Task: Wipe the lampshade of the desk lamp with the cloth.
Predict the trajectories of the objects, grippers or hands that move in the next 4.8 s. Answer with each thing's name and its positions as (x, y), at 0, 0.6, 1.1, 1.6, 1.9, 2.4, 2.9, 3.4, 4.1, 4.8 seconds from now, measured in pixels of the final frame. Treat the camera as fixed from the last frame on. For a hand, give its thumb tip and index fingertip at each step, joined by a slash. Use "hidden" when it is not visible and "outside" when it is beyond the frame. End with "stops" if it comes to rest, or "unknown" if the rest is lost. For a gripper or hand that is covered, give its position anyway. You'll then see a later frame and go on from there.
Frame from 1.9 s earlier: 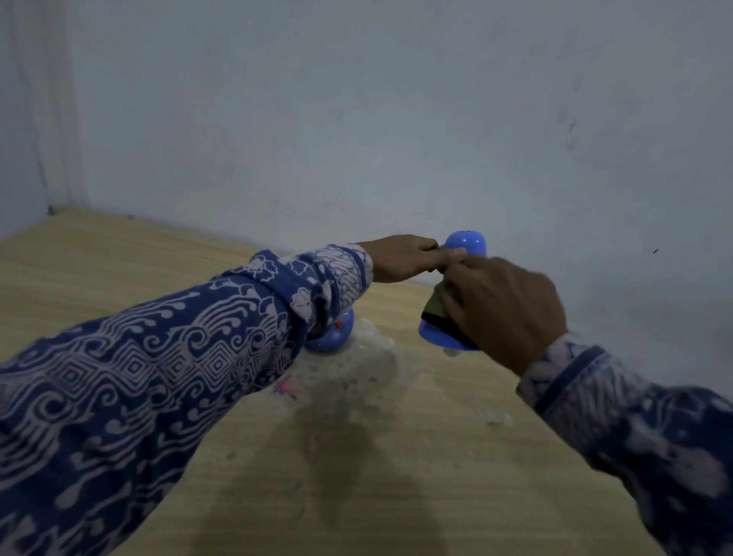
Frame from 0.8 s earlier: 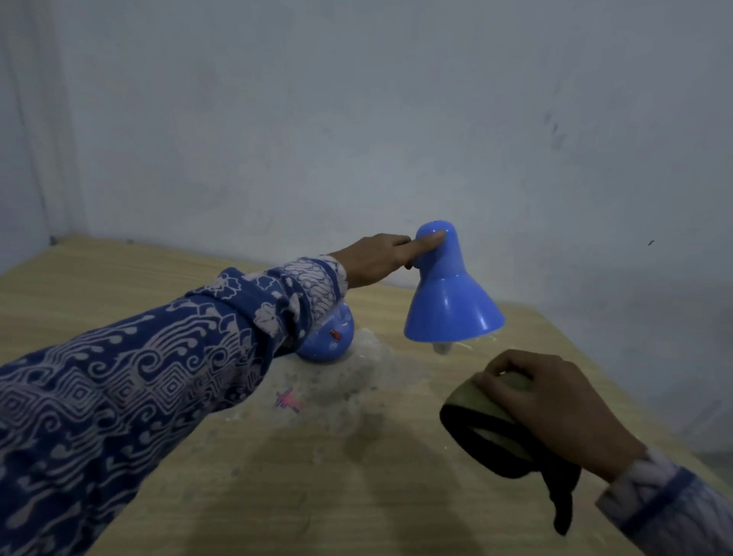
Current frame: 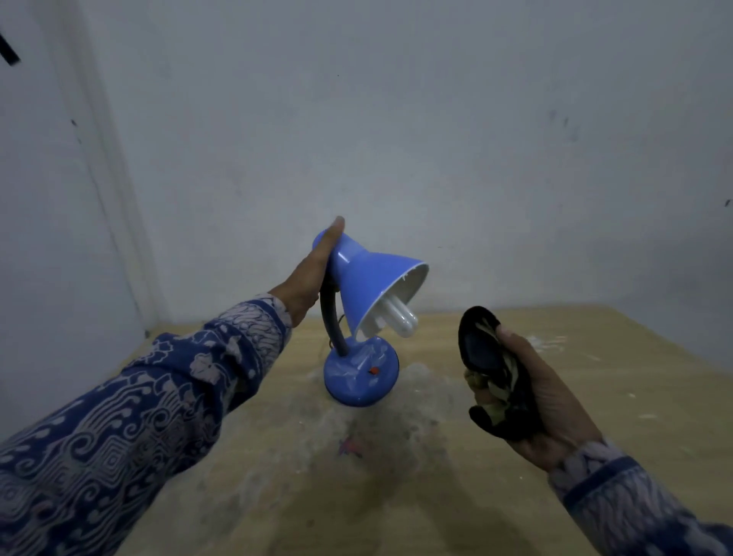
blue desk lamp: (364, 287) (307, 312) (257, 333) (260, 336) (267, 331) (278, 320) (281, 312) (288, 313) (323, 316) (370, 295)
green cloth with black trim: (495, 373) (470, 363) (384, 364) (340, 341) (322, 323) (387, 361) (327, 339) (360, 362) (382, 319) (426, 306)
left hand: (341, 230)/(356, 267) (288, 245)/(288, 268) (244, 272)/(254, 285) (258, 268)/(274, 268) (271, 265)/(280, 275) (274, 254)/(281, 273) (288, 251)/(293, 270) (298, 254)/(298, 261) (338, 253)/(332, 258) (394, 241)/(374, 251)
right hand: (492, 330)/(461, 343) (465, 314)/(448, 341) (382, 282)/(343, 335) (323, 324)/(311, 314) (315, 316)/(293, 301) (389, 334)/(366, 328) (312, 338)/(305, 305) (350, 350)/(346, 316) (369, 284)/(356, 282) (412, 307)/(412, 273)

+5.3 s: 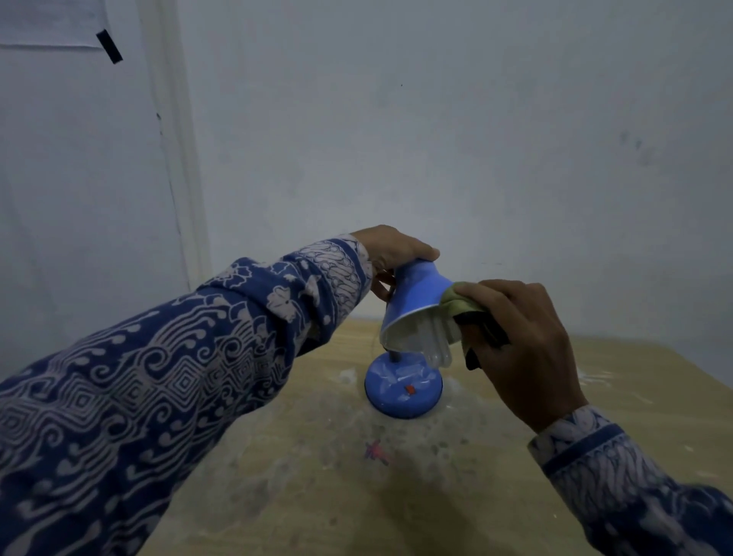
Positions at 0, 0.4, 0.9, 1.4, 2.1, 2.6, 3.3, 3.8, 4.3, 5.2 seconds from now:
blue desk lamp: (413, 305) (414, 306) (416, 305) (420, 298) (427, 290) (437, 290) (439, 302) (444, 291) (460, 287) (508, 300)
green cloth with black trim: (473, 321) (495, 329) (446, 374) (463, 352) (399, 371) (396, 367) (548, 376) (533, 330) (543, 328) (605, 354)
left hand: (439, 254)/(418, 263) (430, 247)/(410, 257) (430, 246)/(412, 258) (427, 241)/(410, 254) (433, 243)/(418, 257) (439, 243)/(421, 261) (458, 251)/(434, 264) (429, 238)/(425, 259) (420, 309)/(420, 313) (448, 346)/(445, 347)
right hand: (467, 316)/(469, 287) (484, 307)/(483, 289) (442, 332)/(443, 328) (469, 328)/(479, 313) (426, 329)/(415, 330) (404, 322)/(381, 333) (527, 324)/(520, 331) (499, 306)/(504, 298) (518, 292)/(519, 292) (585, 299)/(580, 301)

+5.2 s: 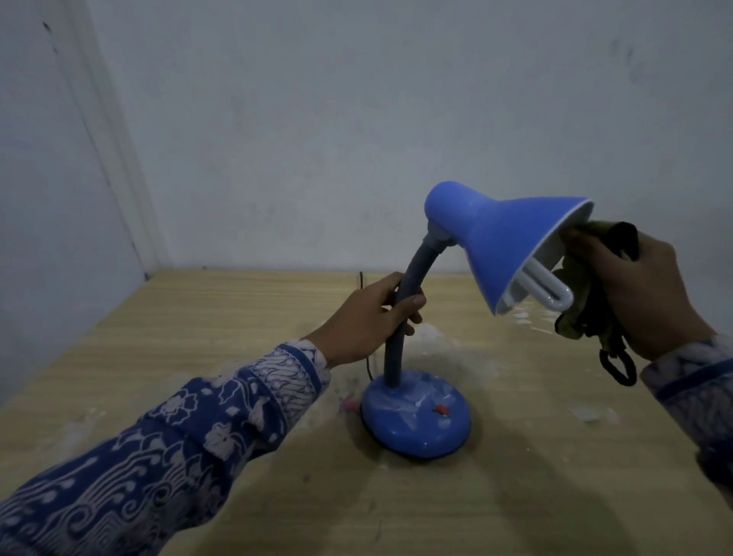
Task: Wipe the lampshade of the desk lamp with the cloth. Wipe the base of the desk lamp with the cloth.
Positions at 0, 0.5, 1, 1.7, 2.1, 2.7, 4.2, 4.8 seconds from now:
blue desk lamp: (487, 238) (508, 274) stops
green cloth with black trim: (591, 292) (600, 408) (522, 453) (510, 407) (448, 355) (442, 360) (454, 370) (441, 357)
left hand: (421, 295)/(419, 296) (420, 321)/(422, 309) (402, 353)/(391, 342) (411, 464)/(370, 397) (420, 441)/(380, 382) (406, 404)/(384, 366) (400, 402)/(382, 365) (398, 401)/(384, 362)
right hand: (572, 232)/(566, 234) (576, 335)/(563, 352) (517, 420)/(487, 408) (483, 386)/(488, 370) (442, 352)/(432, 343) (444, 356)/(427, 352) (458, 367)/(445, 363) (447, 358)/(428, 351)

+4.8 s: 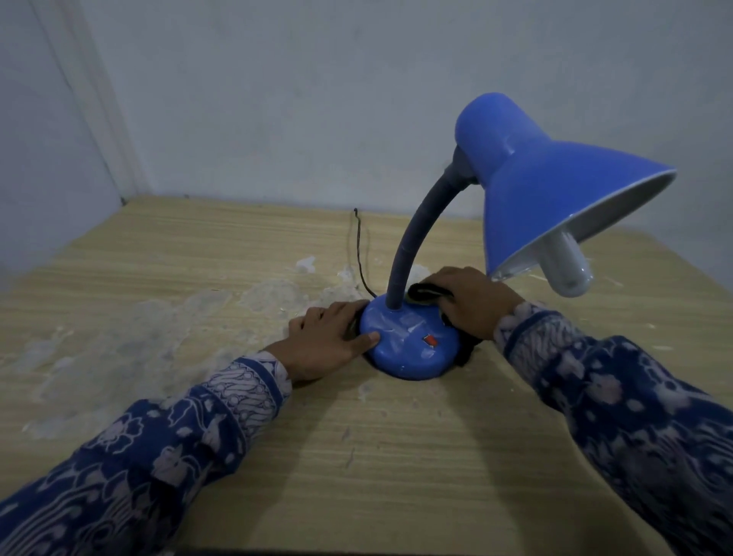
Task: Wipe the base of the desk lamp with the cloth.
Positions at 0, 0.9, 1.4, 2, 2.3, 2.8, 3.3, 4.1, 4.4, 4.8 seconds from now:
green cloth with black trim: (431, 295) (439, 305) (467, 326) (442, 363) (459, 351) (440, 383) (427, 383) (470, 357) (461, 297) (463, 323)
right hand: (437, 296)/(417, 289) (440, 308)/(421, 303) (465, 322)/(448, 313) (441, 361)/(417, 344) (450, 345)/(448, 345) (441, 398)/(421, 378) (438, 405)/(425, 385) (474, 358)/(450, 348) (456, 289)/(452, 288) (467, 322)/(447, 319)

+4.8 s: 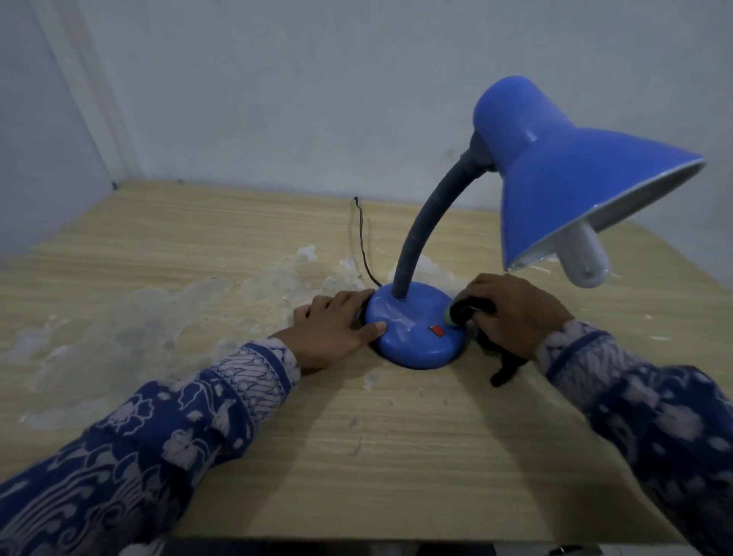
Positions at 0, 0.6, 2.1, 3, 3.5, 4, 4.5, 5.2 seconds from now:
green cloth with black trim: (470, 313) (463, 356) (435, 311) (403, 309) (419, 330) (372, 299) (419, 313) (421, 315)
left hand: (388, 323)/(375, 285) (397, 318)/(381, 306) (379, 317)/(366, 297) (363, 320)/(370, 293) (369, 321)/(370, 292) (396, 340)/(362, 297) (394, 346)/(356, 283) (365, 320)/(363, 282)
right hand: (474, 312)/(454, 308) (479, 322)/(452, 307) (423, 303)/(428, 282) (385, 310)/(392, 304) (425, 344)/(403, 321) (382, 307)/(367, 283) (415, 308)/(405, 304) (434, 317)/(404, 307)

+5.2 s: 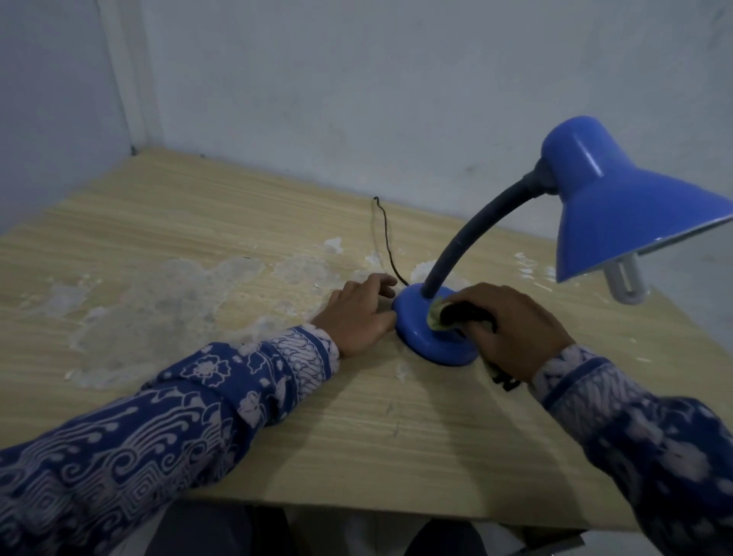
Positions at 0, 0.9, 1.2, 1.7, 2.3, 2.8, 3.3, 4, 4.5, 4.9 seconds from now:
green cloth with black trim: (456, 315) (470, 311) (458, 274) (424, 276) (496, 324) (490, 319) (490, 352) (443, 326) (397, 337) (506, 341)
left hand: (396, 315)/(395, 279) (419, 316)/(398, 292) (429, 326)/(399, 292) (426, 324)/(406, 295) (426, 326)/(407, 296) (433, 332)/(408, 294) (429, 328)/(410, 297) (382, 302)/(409, 282) (372, 288)/(392, 273) (430, 312)/(404, 299)
right hand: (467, 318)/(441, 306) (475, 312)/(458, 305) (455, 274)/(441, 270) (446, 269)/(436, 260) (506, 332)/(483, 324) (498, 332)/(483, 310) (482, 355)/(483, 353) (435, 310)/(436, 313) (415, 340)/(403, 323) (502, 332)/(484, 322)

